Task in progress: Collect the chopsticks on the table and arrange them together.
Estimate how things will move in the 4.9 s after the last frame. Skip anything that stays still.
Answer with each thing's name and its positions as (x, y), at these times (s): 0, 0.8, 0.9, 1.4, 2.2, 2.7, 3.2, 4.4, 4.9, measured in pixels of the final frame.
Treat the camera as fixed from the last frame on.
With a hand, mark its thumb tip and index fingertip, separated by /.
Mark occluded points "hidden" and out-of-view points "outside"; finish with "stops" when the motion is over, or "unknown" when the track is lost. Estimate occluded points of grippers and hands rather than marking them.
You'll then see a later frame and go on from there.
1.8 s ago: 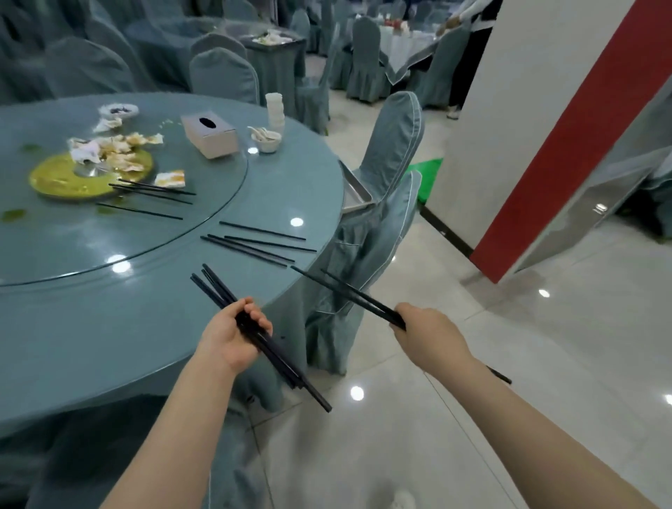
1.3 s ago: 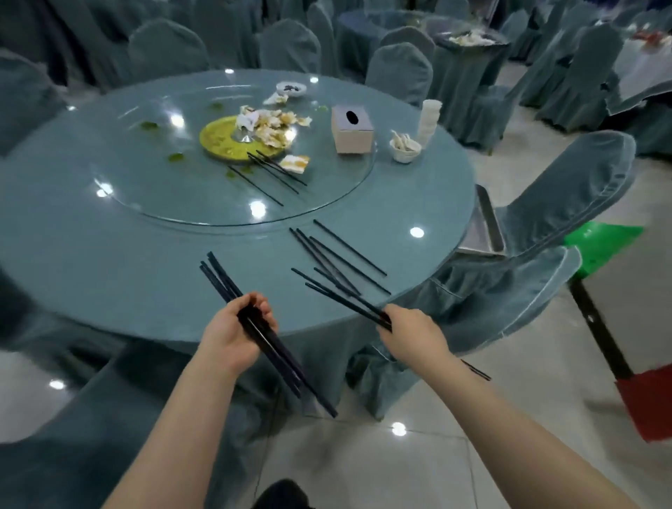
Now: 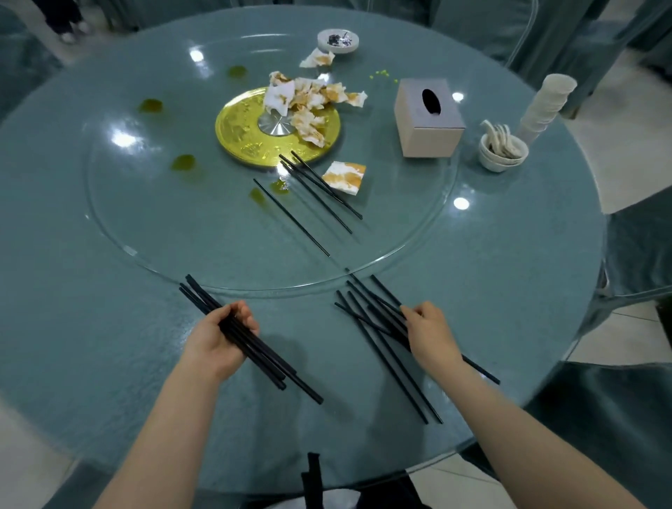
bundle of black chopsticks: (415, 334) (415, 351) (415, 351) (417, 349) (354, 250) (323, 223) (341, 204) (368, 234) (382, 208)
bundle of black chopsticks: (247, 338) (251, 342) (250, 342) (244, 336) (213, 312) (210, 305) (225, 299) (214, 304) (220, 311)
left hand: (235, 307)/(242, 305) (240, 311)/(249, 307) (238, 311)/(248, 307) (233, 305)/(242, 303) (196, 285)/(204, 280) (187, 283)/(192, 276) (204, 273)/(212, 267) (192, 275)/(200, 269) (203, 271)/(206, 272)
right hand: (403, 315)/(405, 326) (406, 348)/(402, 335) (408, 347)/(403, 337) (411, 344)/(401, 338) (345, 250)/(351, 252) (311, 224)/(324, 227) (331, 208)/(350, 201) (358, 235)/(369, 243) (361, 220)/(385, 230)

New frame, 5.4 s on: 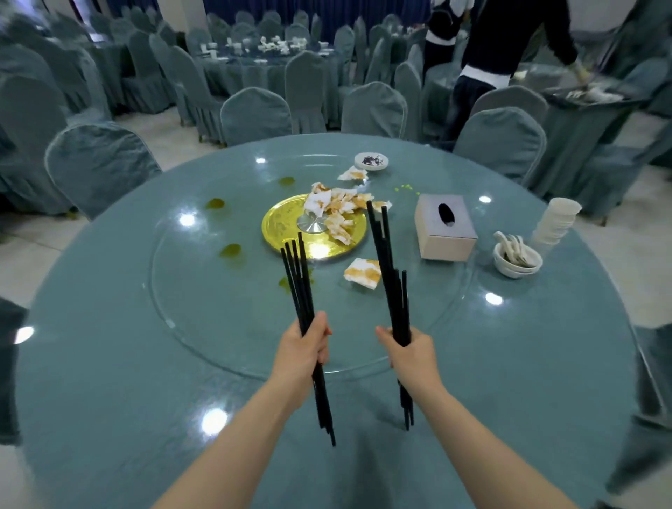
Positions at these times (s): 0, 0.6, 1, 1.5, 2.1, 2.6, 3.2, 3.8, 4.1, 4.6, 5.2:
bundle of black chopsticks: (397, 315) (414, 340) (396, 352) (379, 334) (443, 314) (448, 352) (437, 340) (446, 338) (462, 335) (463, 343) (519, 396)
bundle of black chopsticks: (309, 331) (377, 340) (375, 334) hidden hidden hidden hidden hidden hidden hidden hidden
left hand: (321, 313)/(324, 332) (388, 324)/(400, 330) (381, 320)/(414, 339) (361, 307)/(405, 328) (344, 382)/(336, 355) (339, 397)/(335, 361) (343, 396)/(340, 362) (339, 396)/(340, 364) (337, 395)/(338, 365) (337, 395)/(338, 366) (391, 388)/(391, 356)
right hand: (376, 328)/(388, 345) (385, 356)/(387, 357) (375, 370)/(378, 368) (373, 365)/(379, 366) (410, 333)/(415, 335) (413, 355)/(420, 356) (421, 347)/(426, 349) (426, 339)/(433, 337) (442, 340)/(440, 334) (441, 342)/(450, 343) (501, 396)/(499, 393)

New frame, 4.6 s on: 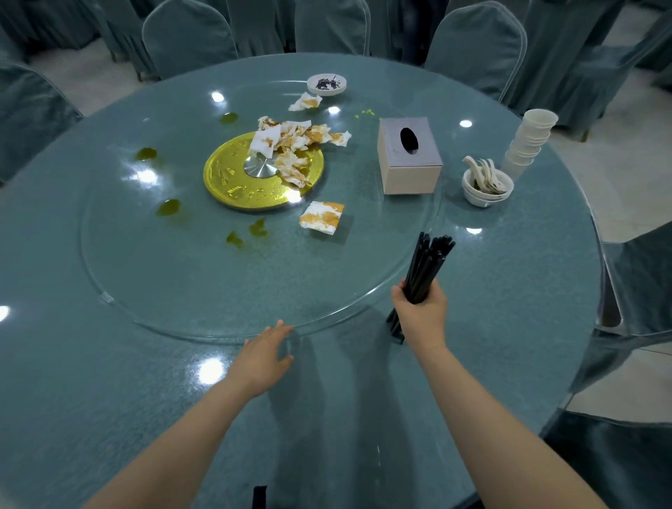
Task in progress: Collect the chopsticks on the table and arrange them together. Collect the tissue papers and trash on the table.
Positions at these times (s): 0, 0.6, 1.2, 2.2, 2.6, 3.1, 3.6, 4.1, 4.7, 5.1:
bundle of black chopsticks: (418, 285) (469, 331) outside outside outside (649, 284) (583, 273) (524, 252) (480, 244) (484, 246)
left hand: (291, 353)/(292, 322) (340, 343)/(340, 308) (658, 490)/outside outside outside outside (667, 321)/(624, 295) (586, 327)/(544, 313) (543, 326)/(512, 324) (550, 329)/(515, 327)
right hand: (396, 287)/(404, 288) (453, 339)/(449, 337) outside outside outside outside outside (595, 240)/(591, 239) (532, 229)/(516, 216) (537, 237)/(516, 210)

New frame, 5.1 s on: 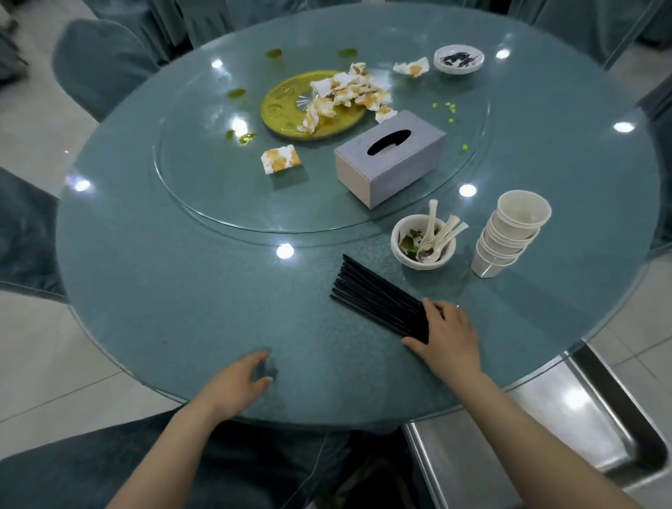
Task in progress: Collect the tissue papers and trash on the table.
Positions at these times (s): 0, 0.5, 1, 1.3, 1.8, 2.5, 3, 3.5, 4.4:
bundle of black chopsticks: (399, 310) (399, 306) (385, 304) (385, 304) (385, 304) (385, 304) (385, 304) hidden hidden
folded stained tissue: (280, 160) (280, 160) (280, 160) (280, 160) (280, 160) (280, 160) (280, 160) (280, 160) (291, 101)
left hand: (269, 376)/(265, 350) (258, 382)/(255, 352) (179, 362)/(173, 323) (160, 348)/(152, 314) (214, 282)/(204, 262) (247, 258)/(240, 241) (255, 209)/(248, 192) (246, 194)/(224, 180) (233, 138)/(228, 129)
right hand: (403, 334)/(427, 296) (386, 326)/(401, 289) (340, 304)/(341, 270) (322, 272)/(323, 242) (307, 227)/(302, 204) (318, 230)/(316, 206) (331, 216)/(325, 208) (291, 177)/(292, 170) (302, 102)/(300, 102)

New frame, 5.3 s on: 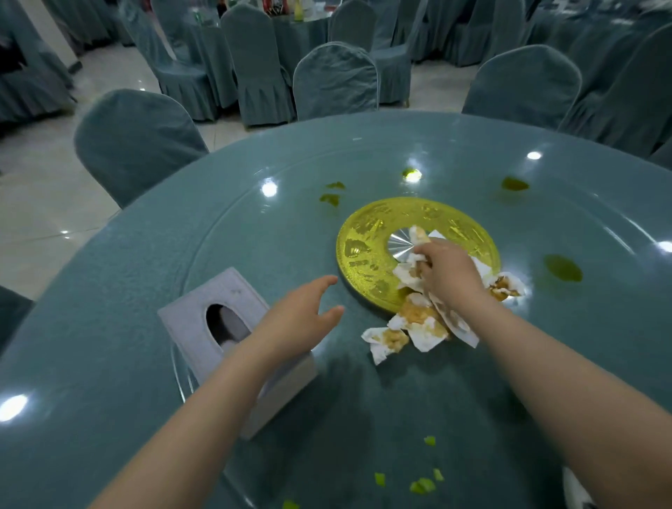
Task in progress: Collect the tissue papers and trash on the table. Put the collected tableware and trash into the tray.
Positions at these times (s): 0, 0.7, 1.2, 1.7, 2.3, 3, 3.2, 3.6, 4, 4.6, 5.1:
bunch of crumpled stained tissues: (436, 294) (408, 293) (387, 301) (381, 314) (457, 316) (478, 347) (494, 379) (486, 381) (508, 396) (523, 401) (523, 401)
left hand: (342, 302)/(336, 267) (331, 383)/(285, 314) (317, 376)/(281, 308) (323, 381)/(283, 311) (322, 380)/(283, 311) (347, 393)/(298, 333) (354, 390)/(320, 358) (361, 395)/(324, 363) (398, 470)/(360, 399) outside unknown
right hand: (424, 262)/(413, 251) (375, 319)/(392, 265) (371, 319)/(369, 286) (395, 322)/(373, 300) (467, 334)/(445, 310) (506, 356)/(475, 341) (527, 399)/(503, 391) (483, 422)/(484, 373) (522, 450)/(522, 386) outside outside

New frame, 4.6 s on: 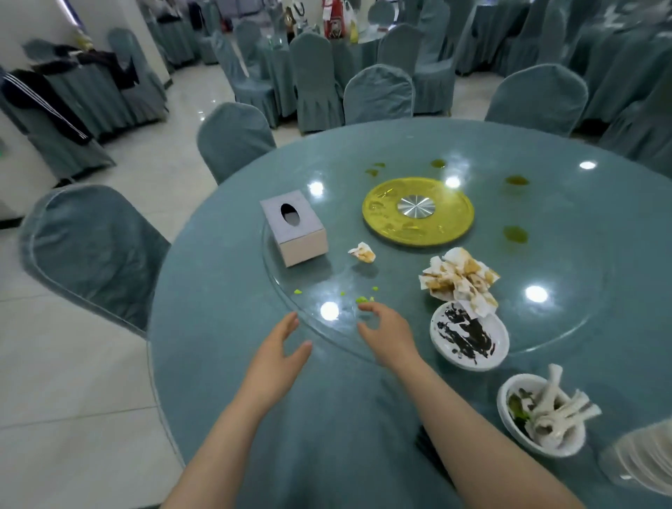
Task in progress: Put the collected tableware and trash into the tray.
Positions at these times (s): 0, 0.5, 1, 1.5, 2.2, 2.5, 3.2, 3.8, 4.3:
left hand: (308, 343)/(295, 312) outside/(236, 470) outside outside outside outside outside outside outside
right hand: (359, 324)/(358, 308) (358, 479)/(358, 454) outside outside outside outside outside unknown

